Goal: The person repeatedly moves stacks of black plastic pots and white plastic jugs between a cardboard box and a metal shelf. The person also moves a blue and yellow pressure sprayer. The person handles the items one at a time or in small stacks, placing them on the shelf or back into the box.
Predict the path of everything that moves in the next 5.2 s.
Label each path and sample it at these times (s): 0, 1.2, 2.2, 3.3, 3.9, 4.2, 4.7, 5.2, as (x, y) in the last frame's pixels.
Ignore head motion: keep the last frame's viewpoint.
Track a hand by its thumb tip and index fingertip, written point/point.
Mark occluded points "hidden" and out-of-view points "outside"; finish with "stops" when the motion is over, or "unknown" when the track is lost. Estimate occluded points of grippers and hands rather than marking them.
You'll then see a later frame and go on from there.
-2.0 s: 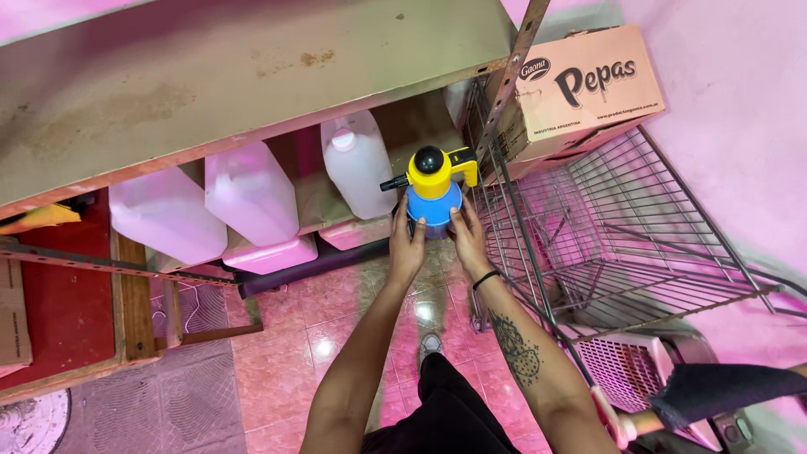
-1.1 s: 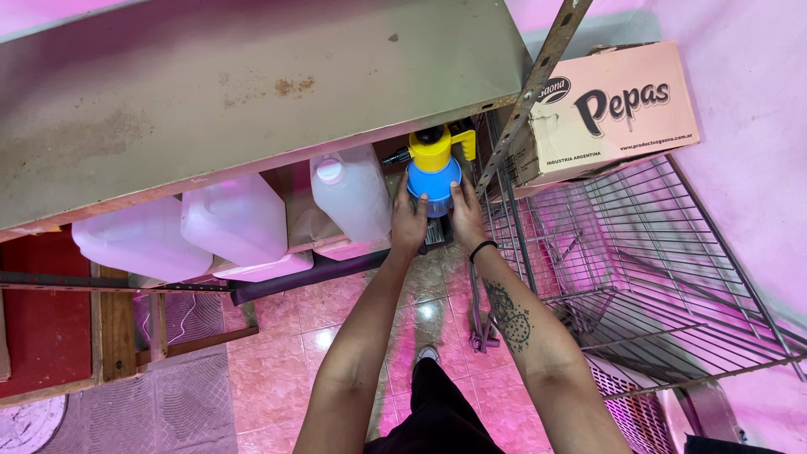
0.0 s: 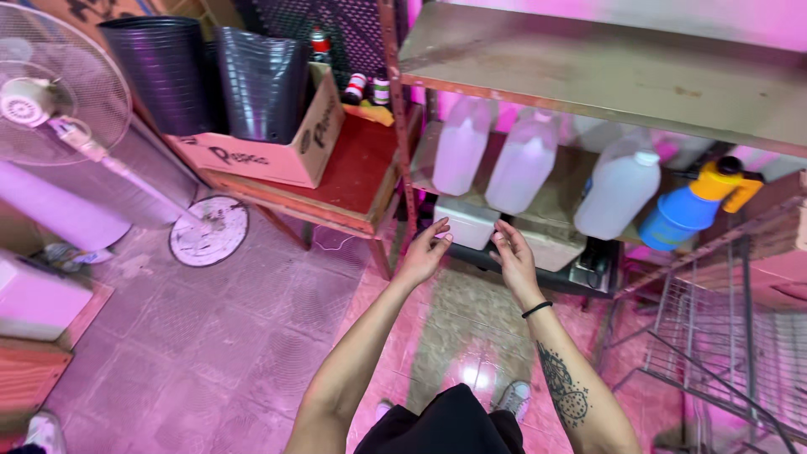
stack of black pots with a deeply bent rim: (262, 86) (262, 86) (254, 83) (465, 51) (463, 11) (463, 6) (477, 1) (477, 1)
left hand: (450, 237)/(449, 217) (251, 131)/(229, 115) (223, 113)/(196, 96) (428, 105)/(393, 46) (442, 50)/(405, 11) (443, 54)/(406, 17) (363, 147)/(335, 115) (201, 192)/(171, 178)
right hand: (498, 233)/(499, 219) (301, 129)/(317, 116) (284, 107)/(302, 79) (494, 89)/(523, 49) (480, 40)/(517, 5) (483, 45)/(516, 12) (414, 135)/(426, 104) (277, 178)/(282, 151)

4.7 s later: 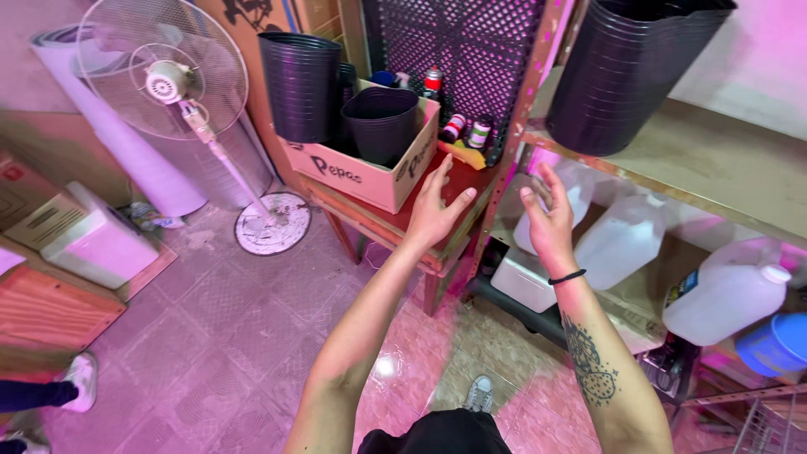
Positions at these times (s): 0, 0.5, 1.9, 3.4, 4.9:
stack of round black pots: (303, 86) (303, 86) (297, 85) (660, 127) (766, 108)
left hand: (473, 192)/(450, 154) (307, 199)/(283, 180) (273, 108)/(259, 99) (596, 181)/(576, 123) (645, 181)/(635, 135)
right hand: (525, 191)/(545, 163) (377, 201)/(387, 176) (314, 128)/(335, 113) (667, 209)/(727, 176) (734, 207)/(782, 181)

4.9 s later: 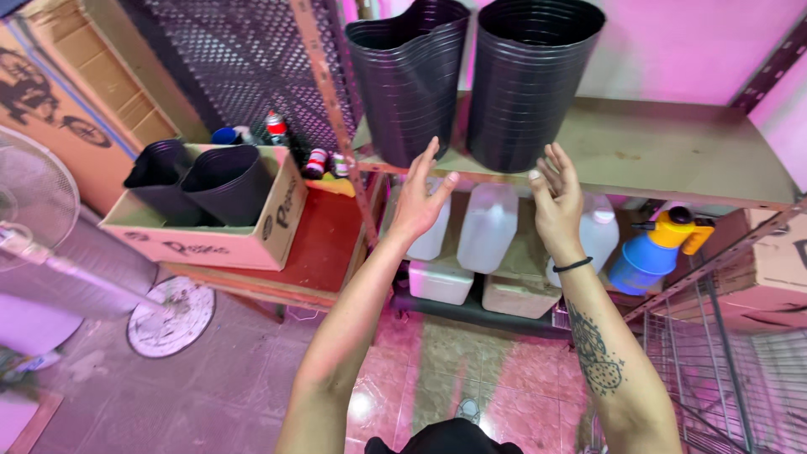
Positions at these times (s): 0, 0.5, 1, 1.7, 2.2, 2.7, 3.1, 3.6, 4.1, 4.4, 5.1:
stack of oval black pots: (230, 184) (230, 184) (230, 184) (230, 184) (226, 179) (186, 145) (161, 184) (242, 212) (458, 192) (578, 168) (617, 110)
left hand: (456, 176)/(435, 137) (298, 258)/(270, 228) (212, 288)/(186, 269) (210, 218)/(188, 205) (204, 209)/(181, 201) (202, 195)/(136, 172) (185, 230)/(120, 195) (249, 261)/(174, 222) (422, 266)/(383, 189) (538, 233)/(506, 156) (585, 161)/(558, 109)
right hand: (533, 175)/(556, 143) (372, 246)/(382, 210) (281, 258)/(282, 221) (253, 207)/(242, 179) (239, 185)/(241, 183) (203, 148)/(203, 143) (190, 176)/(183, 168) (295, 263)/(331, 196) (467, 263)/(525, 203) (585, 237)/(653, 188) (629, 168)/(674, 129)

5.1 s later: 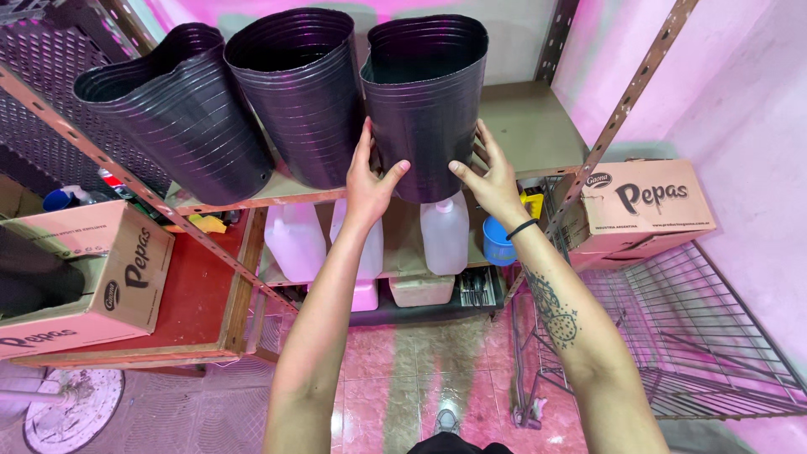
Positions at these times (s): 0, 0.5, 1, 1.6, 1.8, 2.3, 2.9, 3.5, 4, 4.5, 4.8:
stack of oval black pots: (424, 107) (415, 81) (427, 113) stops
stack of crumpled black pots: (32, 275) (32, 275) (32, 275) (32, 275) (32, 275) (32, 275) (32, 275) (19, 281) outside outside outside
left hand: (406, 162)/(366, 116) (400, 125)/(361, 91) (364, 205)/(331, 163) (130, 363)/(77, 337) (45, 425)/outside outside outside outside outside outside outside
right hand: (446, 162)/(478, 117) (440, 128)/(467, 92) (435, 180)/(452, 142) (235, 304)/(231, 263) (154, 341)/(145, 298) (51, 354)/(38, 315) (16, 306)/outside (20, 295)/(16, 289) outside outside outside

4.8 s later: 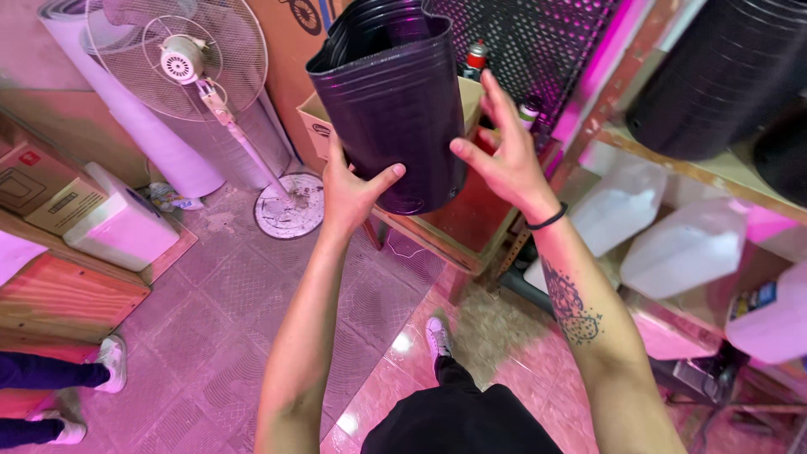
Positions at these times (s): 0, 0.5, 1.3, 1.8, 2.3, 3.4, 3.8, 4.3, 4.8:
stack of crumpled black pots: (393, 111) (647, 185) outside outside outside outside stops
left hand: (402, 165)/(352, 120) (588, 259)/(569, 167) outside outside outside (743, 406)/(735, 332) outside/(532, 398) outside/(469, 437) outside/(462, 416)
right hand: (453, 140)/(488, 73) (683, 259)/(733, 206) outside outside outside outside outside outside outside

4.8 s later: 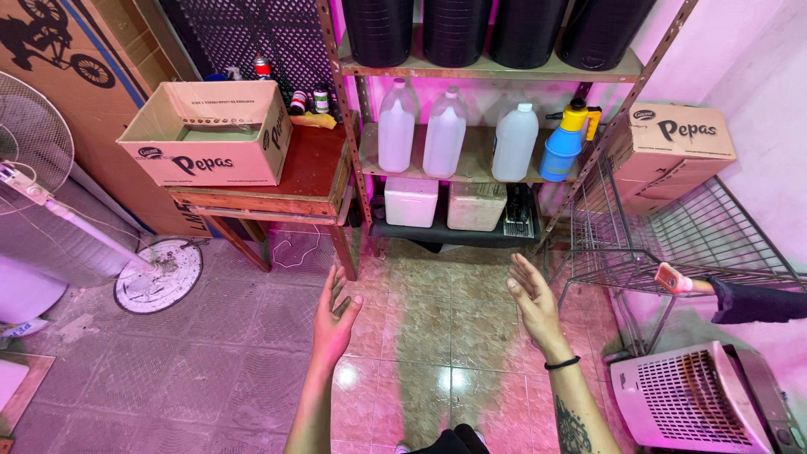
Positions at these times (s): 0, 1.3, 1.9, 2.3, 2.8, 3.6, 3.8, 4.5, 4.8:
stack of black pots with a deeply bent rim: (378, 29) (378, 8) (380, 12) (369, 49) (297, 69) (176, 80) (172, 88) (174, 109) (179, 115)
left hand: (361, 298)/(333, 265) (377, 43)/(339, 17) (373, 40)/(337, 11) (361, 85)/(322, 45) (270, 100)/(251, 80) (126, 85)/(137, 91) (129, 90)/(142, 100) (162, 121)/(149, 108) (159, 126)/(138, 117)
right hand: (509, 282)/(517, 252) (403, 30)/(418, 21) (407, 32)/(422, 21) (395, 67)/(411, 53) (320, 87)/(335, 60) (210, 80)/(221, 77) (199, 73)/(216, 87) (198, 106)/(221, 117) (207, 117)/(230, 125)

